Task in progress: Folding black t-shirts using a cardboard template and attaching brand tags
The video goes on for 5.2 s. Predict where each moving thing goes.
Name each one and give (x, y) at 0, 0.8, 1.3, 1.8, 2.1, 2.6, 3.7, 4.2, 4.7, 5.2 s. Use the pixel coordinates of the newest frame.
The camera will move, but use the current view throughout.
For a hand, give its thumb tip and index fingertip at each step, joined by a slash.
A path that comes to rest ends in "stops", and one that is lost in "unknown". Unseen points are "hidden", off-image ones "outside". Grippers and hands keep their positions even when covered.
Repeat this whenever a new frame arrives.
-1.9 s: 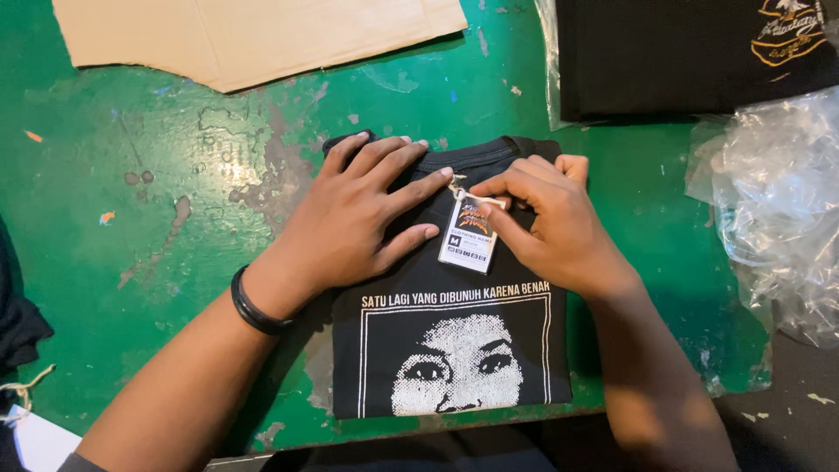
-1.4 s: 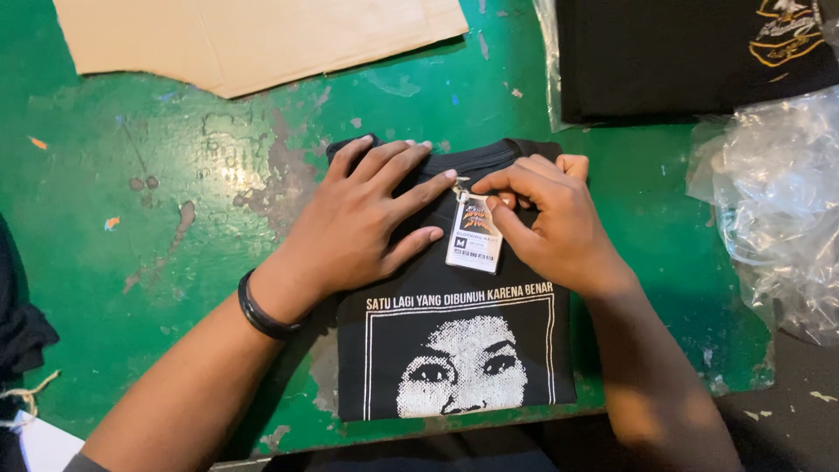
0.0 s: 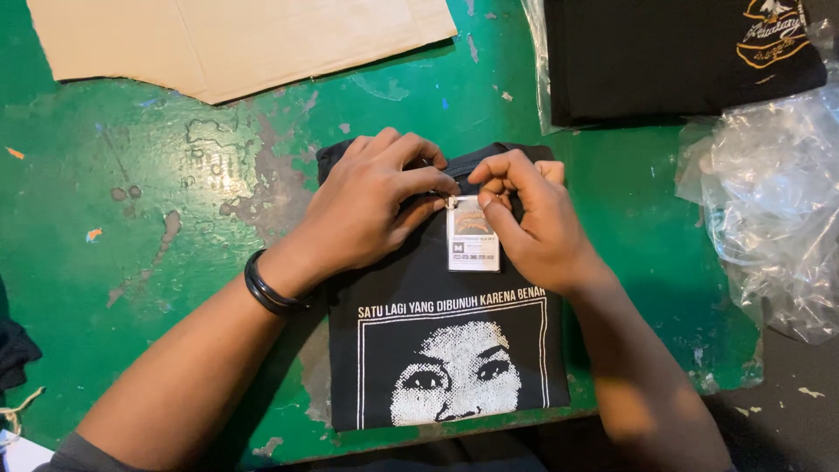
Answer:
printed brand tag on twine: (473, 235) (473, 234) (479, 226) (479, 221) (478, 218) (478, 215) (463, 230) stops
left hand: (448, 203)/(451, 190) (445, 200)/(438, 196) (445, 193)/(439, 191) (444, 189)/(440, 187) (445, 189)/(438, 188) (446, 189)/(437, 190) (367, 146)/(348, 132) (345, 170)/(324, 125) (378, 209)/(344, 130) (380, 233)/(379, 162)
right hand: (485, 197)/(475, 185) (488, 194)/(483, 189) (492, 188)/(486, 180) (434, 247)/(453, 171) (447, 218)/(459, 187) (458, 202)/(468, 195) (534, 153)/(540, 149) (540, 150)/(548, 137) (483, 199)/(484, 132) (485, 196)/(487, 129)

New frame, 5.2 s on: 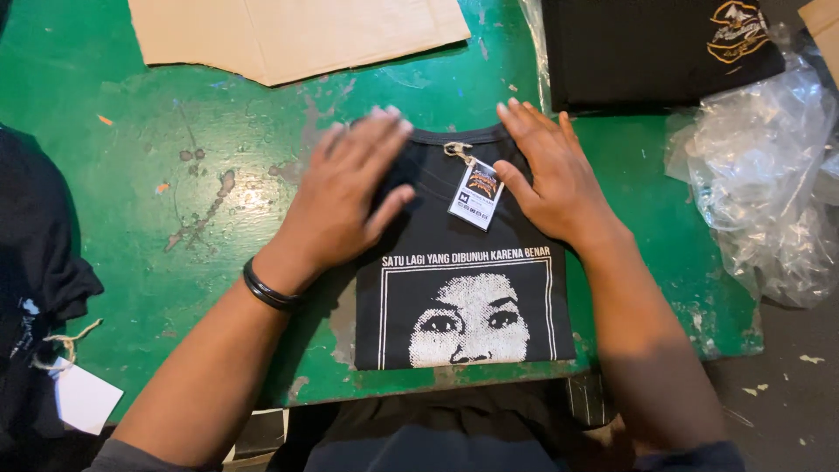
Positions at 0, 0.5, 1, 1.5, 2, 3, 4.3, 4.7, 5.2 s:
black t-shirt with white face print: (461, 246) (460, 248) (455, 241) (458, 237) (461, 238) (455, 238) (472, 243) (483, 247) (485, 252)
left hand: (407, 190)/(409, 129) (408, 196)/(415, 143) (418, 212)/(430, 169) (450, 335)/(423, 244) (431, 244)/(419, 172) (460, 356)/(460, 328) (493, 355)/(506, 327) (501, 265)/(523, 230) (523, 202)/(604, 178)
right hand: (497, 166)/(498, 108) (508, 165)/(512, 111) (484, 332)/(487, 296) (480, 336)/(486, 270) (506, 262)/(525, 195) (475, 349)/(471, 332) (595, 282)/(635, 237) (578, 297)/(642, 251) (593, 280)/(584, 269)

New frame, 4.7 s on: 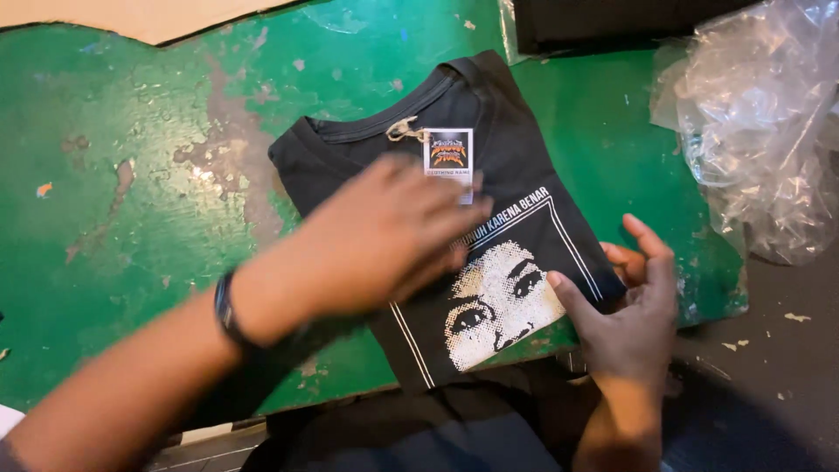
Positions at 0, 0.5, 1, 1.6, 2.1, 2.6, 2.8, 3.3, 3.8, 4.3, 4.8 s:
black t-shirt with white face print: (448, 223) (446, 235) (449, 246) (455, 71) outside outside outside outside outside outside outside
printed brand tag on twine: (447, 160) (446, 163) (444, 167) (419, 43) outside outside outside outside outside outside outside
left hand: (463, 252)/(487, 209) (488, 172)/(582, 138) (469, 96)/(464, 101) (445, 39)/outside outside outside outside outside outside outside outside
right hand: (555, 275)/(625, 219) (569, 262)/(558, 252) (587, 267)/(601, 250) (630, 84)/(632, 54) outside outside outside outside outside outside outside

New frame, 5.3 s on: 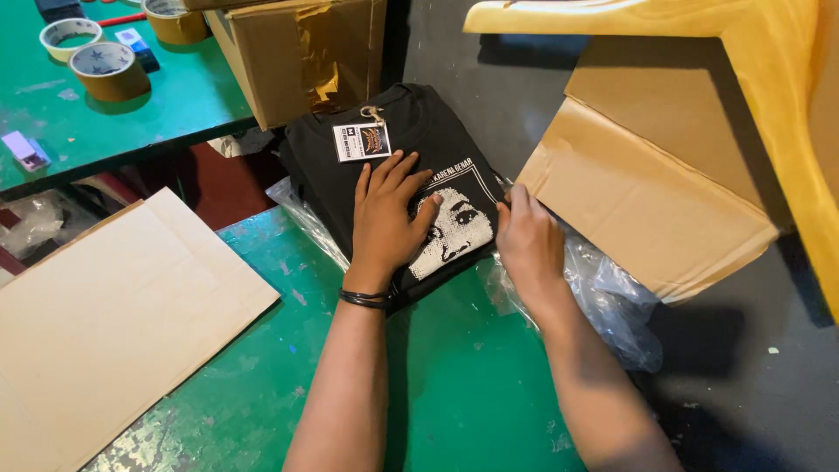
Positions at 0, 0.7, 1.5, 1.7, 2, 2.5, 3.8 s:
left hand: (439, 198)/(433, 174) (423, 193)/(412, 162) (366, 178)/(330, 155) (365, 178)/(322, 160) (363, 178)/(318, 157) (405, 235)/(384, 190) (185, 416)/(145, 391)
right hand: (501, 206)/(508, 202) (440, 166)/(448, 129) (412, 118)/(413, 105) (410, 120)/(413, 103) (412, 154)/(429, 127) (420, 243)/(436, 196) (299, 362)/(288, 342)

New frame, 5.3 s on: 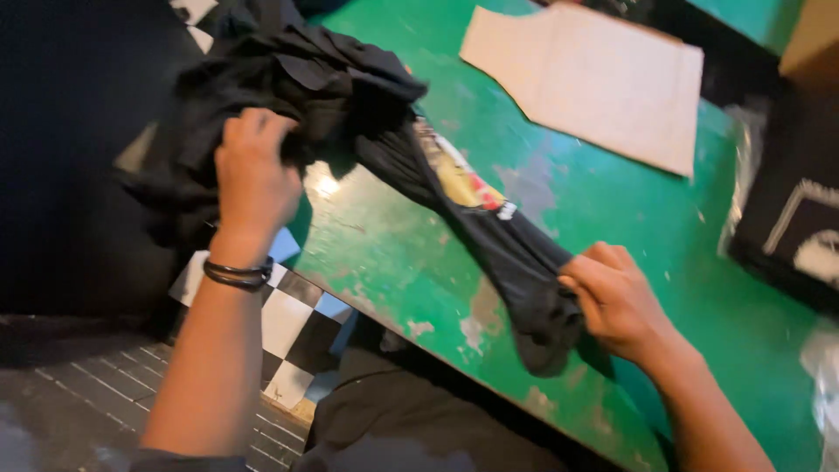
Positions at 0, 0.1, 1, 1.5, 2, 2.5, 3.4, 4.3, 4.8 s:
black t-shirt with colorful print: (465, 210) (492, 228) (546, 259) (543, 256) (569, 301) (548, 300) (559, 289) (554, 329) (557, 337)
crumpled heap of black t-shirts: (236, 111) (243, 120) (278, 152) stops
left hand: (287, 172)/(294, 131) (288, 166)/(288, 135) (457, 213)/(479, 187) (440, 147)/(440, 92) (489, 222)/(504, 207) (340, 218)/(232, 171) (505, 247)/(528, 223) (503, 292)/(555, 269) (501, 261)/(501, 223)
right hand: (558, 279)/(569, 291) (595, 301)/(608, 319) (713, 362)/(720, 355) (682, 358)/(687, 338) (670, 342)/(671, 334) (560, 351)/(583, 316) (557, 315)/(578, 287) (566, 343)/(564, 326) (588, 344)/(588, 327)

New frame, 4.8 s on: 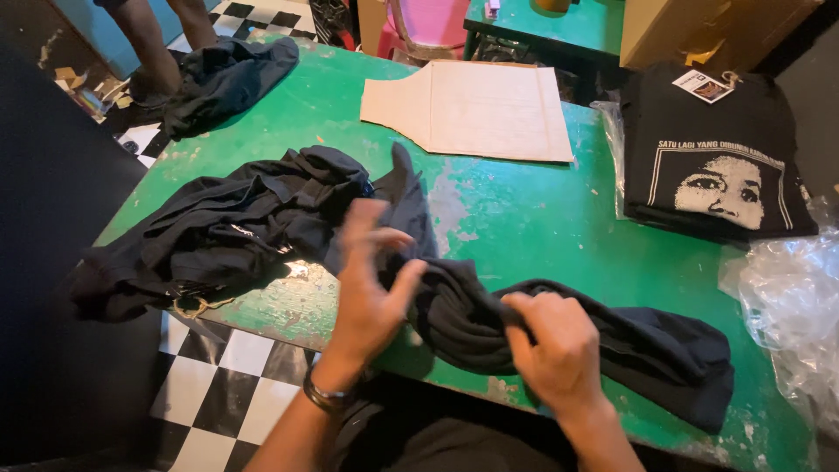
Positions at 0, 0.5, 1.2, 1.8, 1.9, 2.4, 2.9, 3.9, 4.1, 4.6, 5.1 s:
black t-shirt with colorful print: (492, 321) (499, 325) (519, 295) (512, 311) (501, 316) (489, 319) (492, 340) (499, 312) (503, 316) (518, 308) (535, 308)
left hand: (411, 263)/(398, 231) (461, 289)/(475, 278) (416, 211)/(419, 224) (412, 259)/(386, 267) (391, 286)/(369, 295) (304, 307)/(313, 273) (376, 319)/(404, 289) (422, 259)/(416, 235) (442, 284)/(431, 235) (460, 242)/(441, 187) (440, 226)/(425, 170)
right hand: (512, 317)/(504, 301) (534, 312)/(515, 291) (651, 353)/(634, 301) (619, 373)/(640, 336) (625, 383)/(618, 346) (638, 402)/(612, 364) (588, 401)/(570, 358) (582, 316)/(607, 278) (574, 347)/(600, 296) (582, 333)/(600, 284) (666, 299)/(707, 264)

